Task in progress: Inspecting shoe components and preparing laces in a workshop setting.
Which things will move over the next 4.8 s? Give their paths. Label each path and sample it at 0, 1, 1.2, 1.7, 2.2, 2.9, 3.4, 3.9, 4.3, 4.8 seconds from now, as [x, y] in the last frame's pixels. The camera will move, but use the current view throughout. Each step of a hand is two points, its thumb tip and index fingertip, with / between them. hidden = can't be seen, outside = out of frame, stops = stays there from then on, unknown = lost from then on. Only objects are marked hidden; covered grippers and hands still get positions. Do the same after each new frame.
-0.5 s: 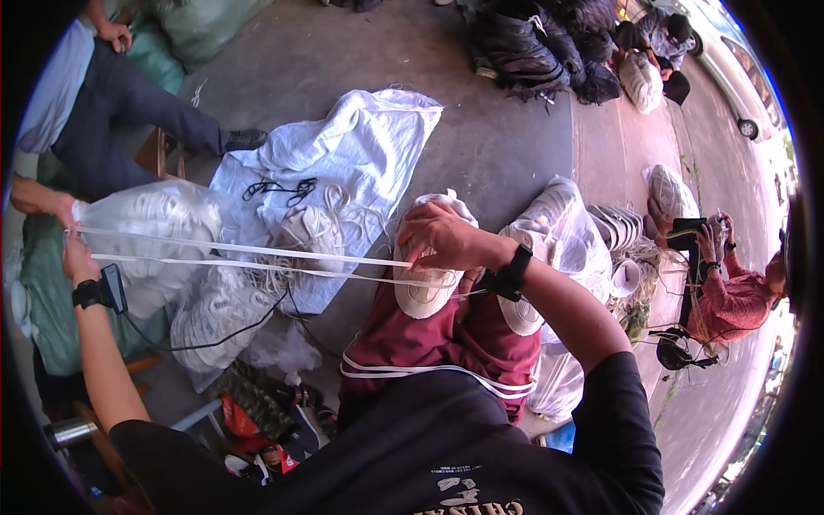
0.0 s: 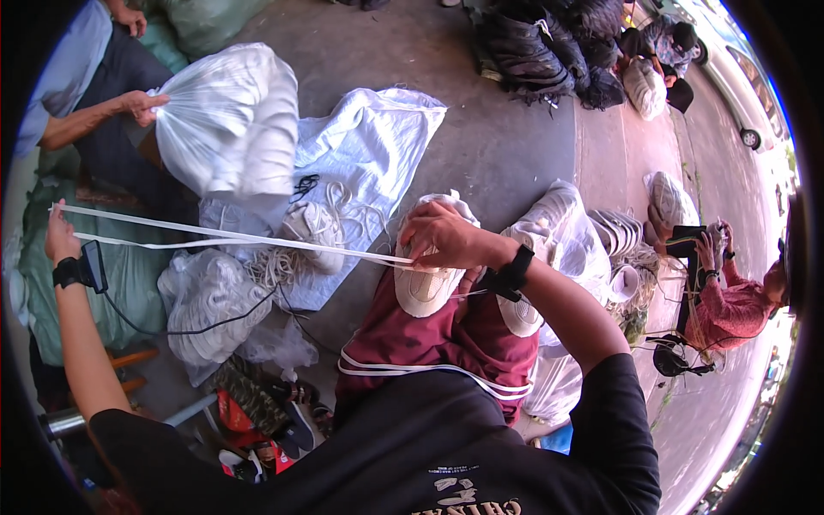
white shoelace: [245, 238] [244, 223] [238, 231] [240, 225] [212, 235] [197, 232] [208, 231] [227, 236] stops
left hand: [59, 200]/[63, 195] [51, 194]/[56, 187] [47, 197]/[51, 192] [44, 189]/[49, 184] [27, 205]/[32, 201] [39, 189]/[38, 185] [36, 179]/[39, 174] [35, 193]/[38, 189] [26, 201]/[32, 190] [24, 197]/[29, 188]
right hand: [421, 263]/[416, 258] [413, 255]/[410, 246] [412, 254]/[409, 247] [411, 256]/[408, 248] [402, 255]/[399, 246] [436, 270]/[429, 264] [431, 267]/[430, 258] [436, 271]/[432, 261] [423, 264]/[418, 254] [417, 260]/[413, 250]

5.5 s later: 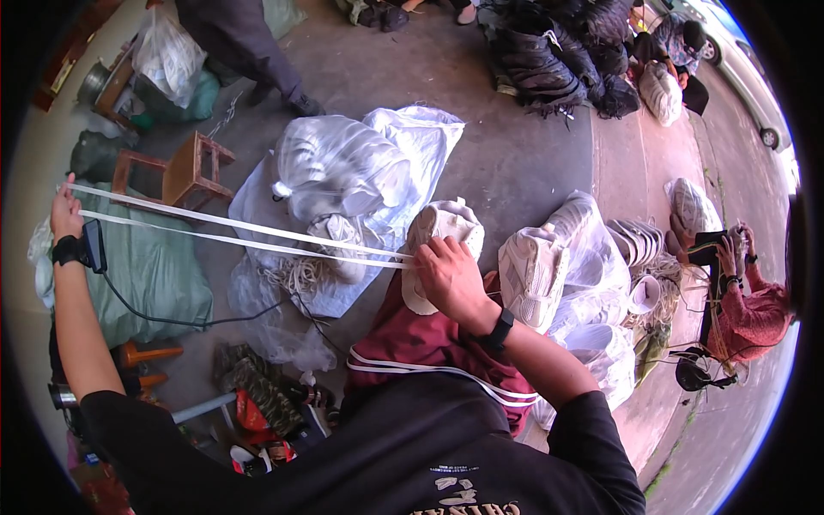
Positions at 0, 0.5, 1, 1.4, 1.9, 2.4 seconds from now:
white shoelace: [255, 228] [291, 246] [311, 253] [343, 252] stops
left hand: [68, 180]/[74, 171] [77, 211]/[83, 203] [98, 232]/[103, 224] [102, 231]/[106, 223] [104, 237]/[107, 230] [100, 239]/[103, 231]
right hand: [423, 268]/[426, 256] [480, 262]/[473, 267] [449, 328]/[459, 316] [519, 285]/[524, 284] [542, 296]/[530, 299] [565, 314]/[557, 311]

